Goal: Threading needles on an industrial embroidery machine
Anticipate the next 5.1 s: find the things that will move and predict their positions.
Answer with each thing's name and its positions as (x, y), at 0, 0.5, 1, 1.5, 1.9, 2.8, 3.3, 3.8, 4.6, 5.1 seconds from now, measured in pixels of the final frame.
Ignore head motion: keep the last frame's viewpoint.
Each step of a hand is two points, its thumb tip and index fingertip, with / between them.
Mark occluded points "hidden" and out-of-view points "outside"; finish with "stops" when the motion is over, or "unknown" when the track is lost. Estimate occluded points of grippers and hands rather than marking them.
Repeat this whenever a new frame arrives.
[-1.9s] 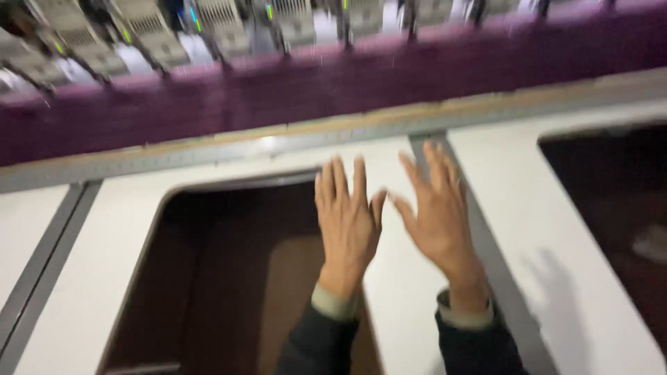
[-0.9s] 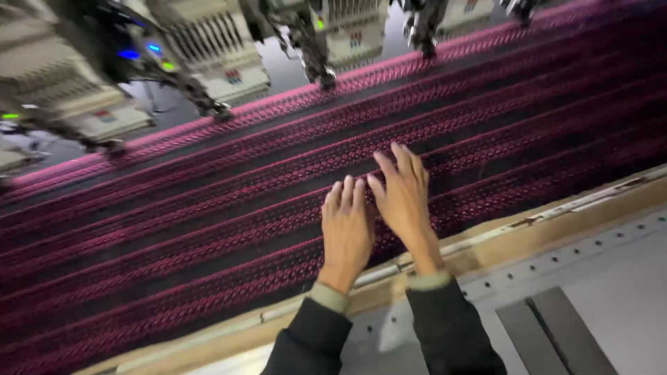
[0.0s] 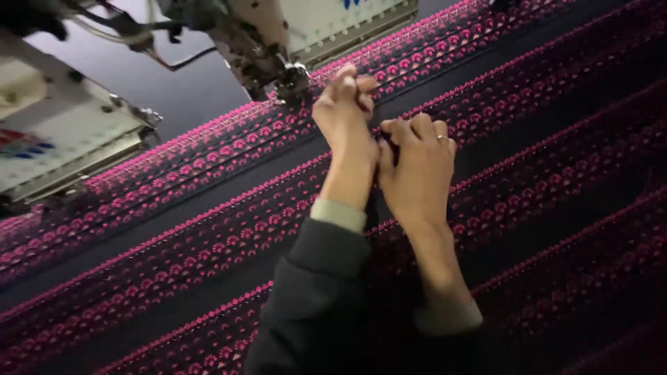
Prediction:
thin pink embroidery thread: hidden hidden (421, 182) (398, 180) (403, 164) hidden hidden hidden hidden hidden
thin pink embroidery thread: hidden hidden hidden hidden hidden hidden hidden hidden (116, 187) (127, 261)
left hand: (348, 80)/(355, 70) (346, 66)/(341, 61) (427, 221)/(426, 218) (354, 37)/(363, 21) (354, 26)/(368, 5) (129, 177)/(132, 158) (132, 149)/(141, 151) (134, 215)/(144, 205) (116, 209)/(137, 200) (84, 190)/(102, 172)
right hand: (384, 145)/(382, 128) (399, 134)/(401, 125) (390, 130)/(378, 119) (397, 136)/(381, 145) (412, 130)/(404, 145) (173, 192)/(137, 192) (169, 195)/(141, 194) (164, 195)/(147, 184) (164, 194)/(141, 185) (129, 242)/(106, 245)

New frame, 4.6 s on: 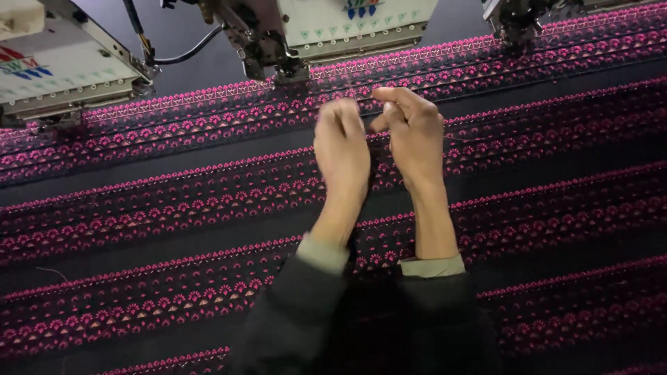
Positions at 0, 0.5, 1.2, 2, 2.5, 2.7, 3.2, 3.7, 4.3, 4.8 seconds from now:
thin pink embroidery thread: (349, 89) (355, 156) hidden hidden hidden hidden hidden hidden hidden hidden
thin pink embroidery thread: hidden hidden hidden hidden hidden (339, 123) (331, 173) hidden hidden hidden
left hand: (348, 108)/(350, 109) (346, 78)/(365, 67) (356, 62)/(359, 70) (328, 99)/(340, 88) (312, 79)/(329, 79) (317, 105)/(327, 112) (300, 107)/(323, 106) (317, 70)/(325, 56) (309, 127)/(313, 115) (281, 128)/(288, 117)
right hand: (389, 107)/(372, 93) (368, 138)/(352, 134) (386, 99)/(383, 119) (356, 115)/(346, 121) (358, 121)/(343, 117) (360, 111)/(345, 109) (323, 156)/(311, 172) (347, 137)/(342, 151) (357, 93)/(333, 92) (311, 114)/(294, 107)

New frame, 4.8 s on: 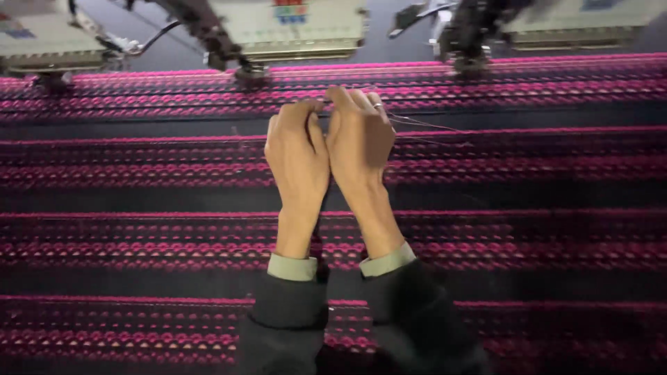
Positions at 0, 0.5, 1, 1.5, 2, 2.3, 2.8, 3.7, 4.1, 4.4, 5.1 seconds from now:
thin pink embroidery thread: hidden hidden hidden (290, 130) (308, 164) (317, 171) hidden hidden hidden hidden hidden
left hand: (311, 117)/(320, 109) (303, 67)/(305, 68) (279, 80)/(289, 90) (268, 132)/(282, 127) (280, 57)/(296, 43) (283, 92)/(286, 68) (350, 306)/(341, 320) outside unknown
right hand: (340, 109)/(326, 99) (345, 116)/(326, 111) (340, 117)/(323, 111) (310, 150)/(290, 145) (313, 138)/(316, 153) (314, 154)/(325, 165) (326, 289)/(302, 247) outside unknown

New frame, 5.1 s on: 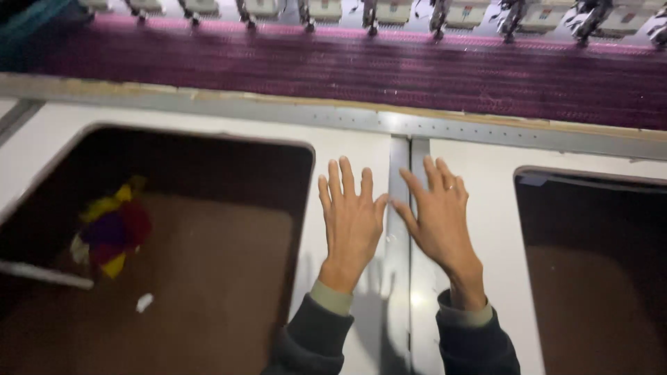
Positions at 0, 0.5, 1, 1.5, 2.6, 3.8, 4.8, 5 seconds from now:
left hand: (387, 197)/(366, 171) (338, 174)/(332, 154) (360, 120)/(360, 101) (387, 105)/(391, 83) (419, 66)/(420, 63) (388, 75)/(390, 70) (387, 70)/(383, 68) (387, 67)/(384, 63)
right hand: (394, 203)/(400, 173) (344, 170)/(361, 148) (369, 125)/(381, 104) (399, 94)/(408, 82) (431, 77)/(434, 71) (435, 62)/(442, 67) (407, 81)/(411, 74) (406, 80)/(410, 75)

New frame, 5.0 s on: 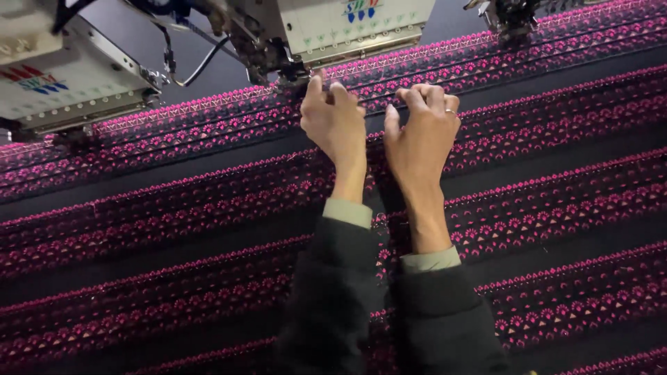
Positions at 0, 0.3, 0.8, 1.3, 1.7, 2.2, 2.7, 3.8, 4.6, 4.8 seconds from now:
left hand: (331, 89)/(319, 73) (339, 104)/(316, 81) (323, 83)/(317, 86) (339, 82)/(346, 75) (339, 72)/(350, 67) (364, 192)/(367, 196) (346, 41)/(356, 25) (195, 166)/(207, 161) (151, 100)/(159, 89) (181, 113)/(186, 106)
right hand: (392, 112)/(399, 96) (389, 112)/(398, 96) (389, 107)/(395, 96) (387, 107)/(393, 95) (377, 109)/(369, 81) (362, 123)/(349, 110) (370, 116)/(353, 115) (282, 129)/(269, 122) (205, 100)/(188, 87) (210, 107)/(197, 103)

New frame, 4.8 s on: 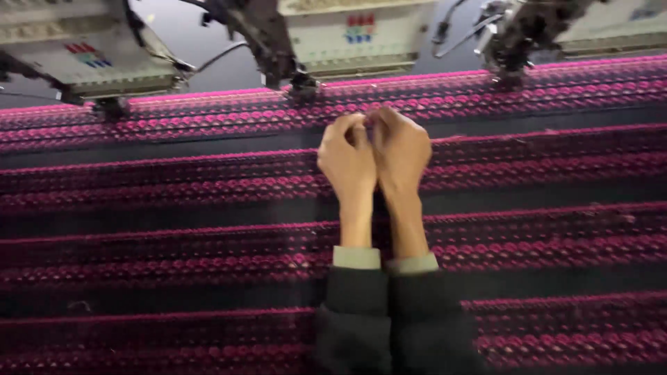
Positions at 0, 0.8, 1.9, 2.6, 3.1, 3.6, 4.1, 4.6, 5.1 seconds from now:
thin pink embroidery thread: hidden hidden hidden hidden hidden (362, 121) (379, 152) hidden hidden
left hand: (358, 126)/(361, 121) (316, 107)/(314, 94) (351, 79)/(358, 83) (342, 91)/(339, 93) (348, 113)/(351, 122) (345, 120)/(353, 116) (362, 72)/(374, 64) (299, 104)/(301, 87) (332, 84)/(327, 92)
right hand: (381, 125)/(370, 121) (380, 122)/(377, 105) (377, 112)/(371, 129) (381, 120)/(373, 118) (380, 120)/(376, 114) (374, 131)/(357, 124) (375, 124)/(373, 135) (341, 171)/(334, 149) (353, 125)/(357, 130)

